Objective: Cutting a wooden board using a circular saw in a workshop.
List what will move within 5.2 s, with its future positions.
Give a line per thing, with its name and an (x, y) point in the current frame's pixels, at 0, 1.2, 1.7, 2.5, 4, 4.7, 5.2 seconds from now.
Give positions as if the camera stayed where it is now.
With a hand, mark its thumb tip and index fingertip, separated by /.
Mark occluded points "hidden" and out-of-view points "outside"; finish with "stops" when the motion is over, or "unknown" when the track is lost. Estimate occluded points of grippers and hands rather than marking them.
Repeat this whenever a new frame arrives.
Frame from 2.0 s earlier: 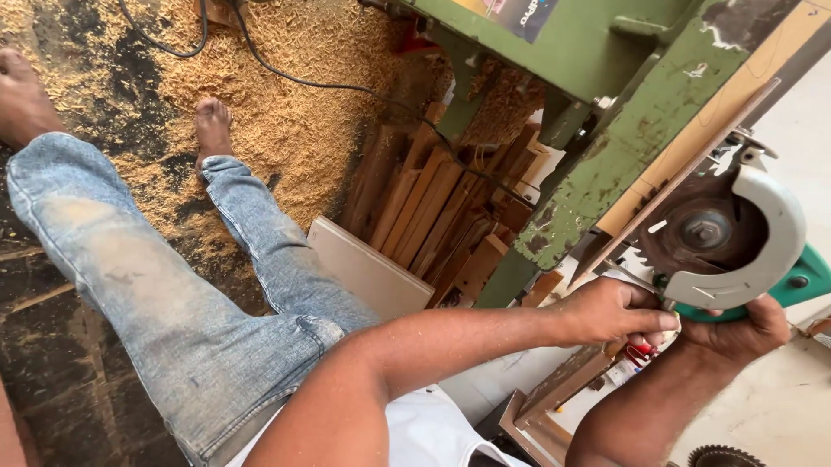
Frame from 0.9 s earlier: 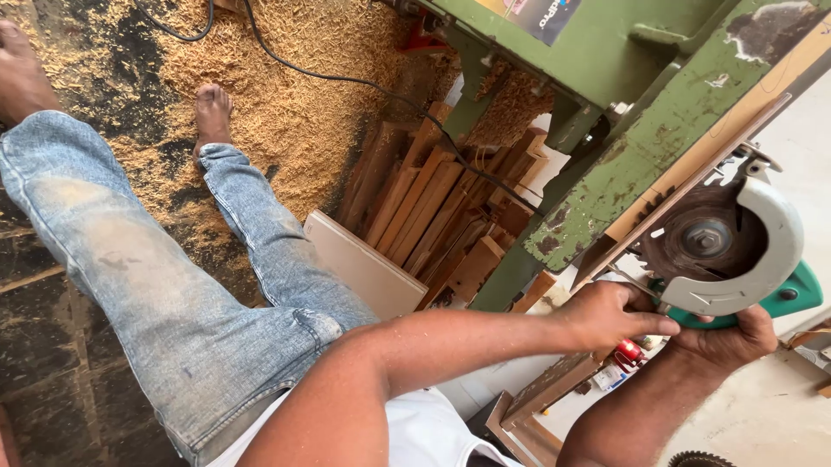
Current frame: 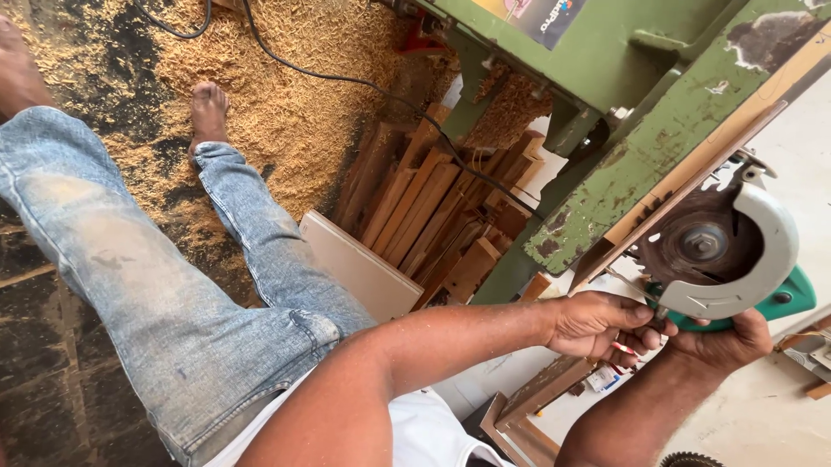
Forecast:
teal circular saw with plywood base: (723, 244) (722, 233) (656, 176) (696, 228) (600, 216) stops
rectangular light wooden board: hidden hidden (740, 58) (740, 58) (728, 64) (758, 71) (758, 71)
dark metal try square: hidden hidden hidden (535, 294) (535, 294) (788, 202) (793, 100)
left hand: (647, 308)/(668, 329) (682, 323)/(647, 313) (634, 324)/(583, 319) (337, 457)/(306, 439) (614, 165)/(620, 123) (812, 166)/outside (797, 58)/outside
right hand: (739, 309)/(716, 299) (741, 299)/(729, 282) (693, 245)/(688, 253) (656, 279)/(651, 282) (489, 289)/(495, 287) (755, 252)/(743, 242) (701, 297)/(699, 292)

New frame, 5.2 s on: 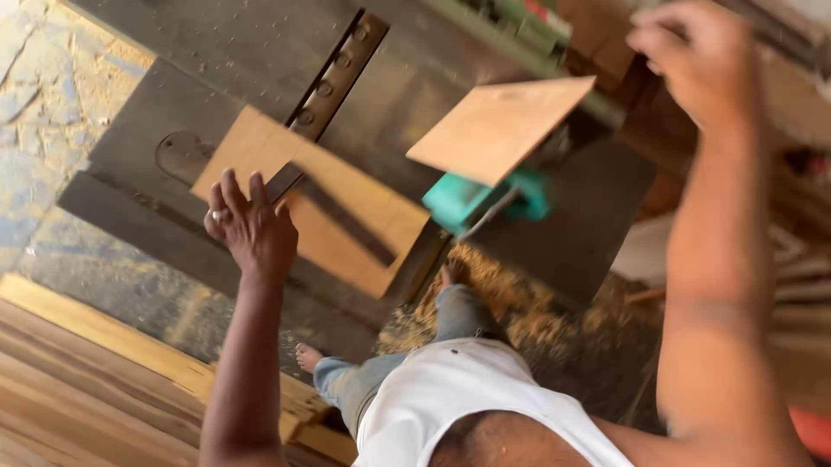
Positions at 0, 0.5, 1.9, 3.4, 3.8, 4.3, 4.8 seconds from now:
dark metal try square: (312, 192) (321, 172) (311, 178) stops
long green jointer fence: (506, 58) (506, 58) (484, 11) outside stops
left hand: (295, 203)/(268, 176) (359, 203)/(329, 178) (514, 37)/outside outside outside outside outside
right hand: (639, 35)/(639, 26) outside outside (371, 178)/(339, 105) (289, 286)/(292, 234) outside outside

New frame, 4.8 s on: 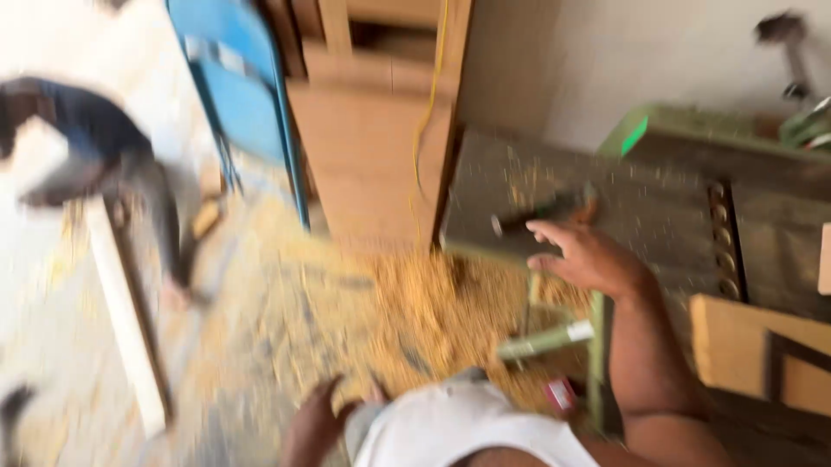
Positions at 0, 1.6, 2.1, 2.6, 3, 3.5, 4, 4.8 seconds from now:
teal circular saw with plywood base: (825, 259) (825, 259) (825, 259) (825, 259) (825, 259) (825, 259) (825, 259) (830, 286)
dark metal try square: (786, 350) (786, 350) (786, 350) (786, 350) (786, 350) (786, 350) (786, 350) (829, 423)
left hand: (361, 393)/(338, 362) outside outside outside (404, 19)/outside (537, 358)/(546, 354) (784, 387)/(763, 352) (815, 442)/(788, 416)
right hand: (535, 261)/(533, 220) outside unknown

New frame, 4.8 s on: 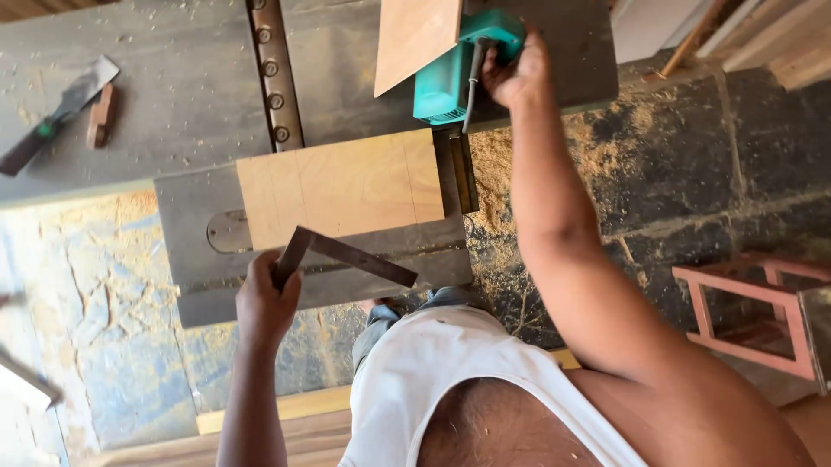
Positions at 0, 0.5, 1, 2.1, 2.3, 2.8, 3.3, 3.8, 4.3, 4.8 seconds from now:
teal circular saw with plywood base: (444, 58) (477, 75) (639, 233) (512, 316) (517, 317) (461, 289) (421, 295) (422, 299) (421, 289) (415, 281)
dark metal try square: (327, 246) (280, 291) (362, 207) (400, 216) (398, 221) (386, 224) (385, 233) stops
left hand: (295, 275)/(274, 260) (266, 337)/(249, 330) (343, 246)/(346, 232) (379, 240)/(376, 224) (381, 246)/(375, 226) (370, 251)/(362, 229) (370, 243)/(364, 220) stops
right hand: (527, 14)/(497, 36) outside/(747, 8) (761, 257)/(744, 264) (548, 320)/(582, 259) (545, 321)/(579, 265) (491, 291)/(521, 237) (470, 280)/(484, 240) (473, 265)/(476, 268) (475, 255)/(476, 259) (473, 249)/(474, 248)

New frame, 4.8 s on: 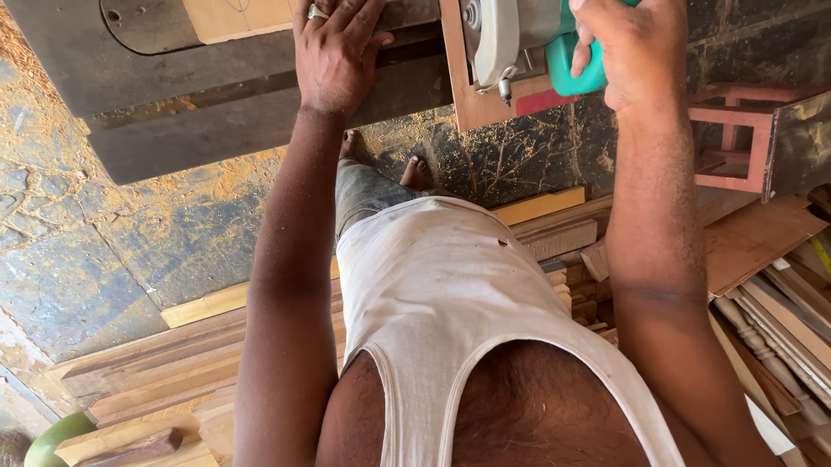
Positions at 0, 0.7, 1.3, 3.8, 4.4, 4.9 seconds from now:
teal circular saw with plywood base: (530, 39) (531, 23) (534, 9) outside (757, 105) (760, 108)
rectangular light wooden board: (253, 17) (253, 17) (253, 17) (253, 17) outside (383, 115)
dark metal try square: (415, 10) (418, 2) outside outside outside outside
left hand: (388, 31)/outside (390, 35)/outside (392, 33)/outside outside outside (380, 191)/(405, 111)
right hand: (580, 6)/(583, 2) (583, 3)/outside outside outside (813, 152)/(827, 139) unknown

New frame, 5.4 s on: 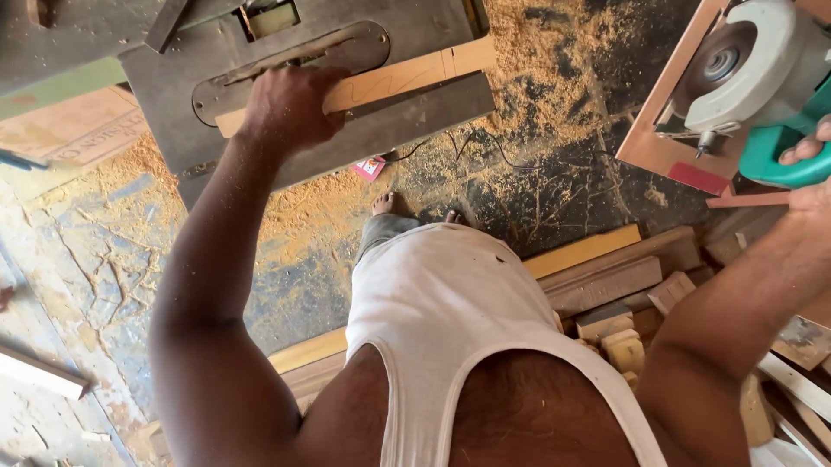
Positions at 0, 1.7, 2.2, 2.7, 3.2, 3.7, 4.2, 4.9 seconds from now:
teal circular saw with plywood base: (753, 91) hidden (718, 80) (739, 82) (710, 112) (597, 67) (489, 58) (464, 72)
rectangular light wooden board: (361, 88) (298, 63) (360, 33) (343, 1) (309, 25) stops
dark metal try square: (169, 22) (169, 22) (169, 22) (169, 22) outside (361, 49) (381, 47) (375, 63)
left hand: (337, 111)/(348, 73) (253, 94)/(262, 91) (363, 115)/(337, 135) (367, 65)/(345, 16) (192, 30)/(175, 16) (357, 100)/(351, 83) (379, 98)/(364, 70) (377, 95)/(362, 70)

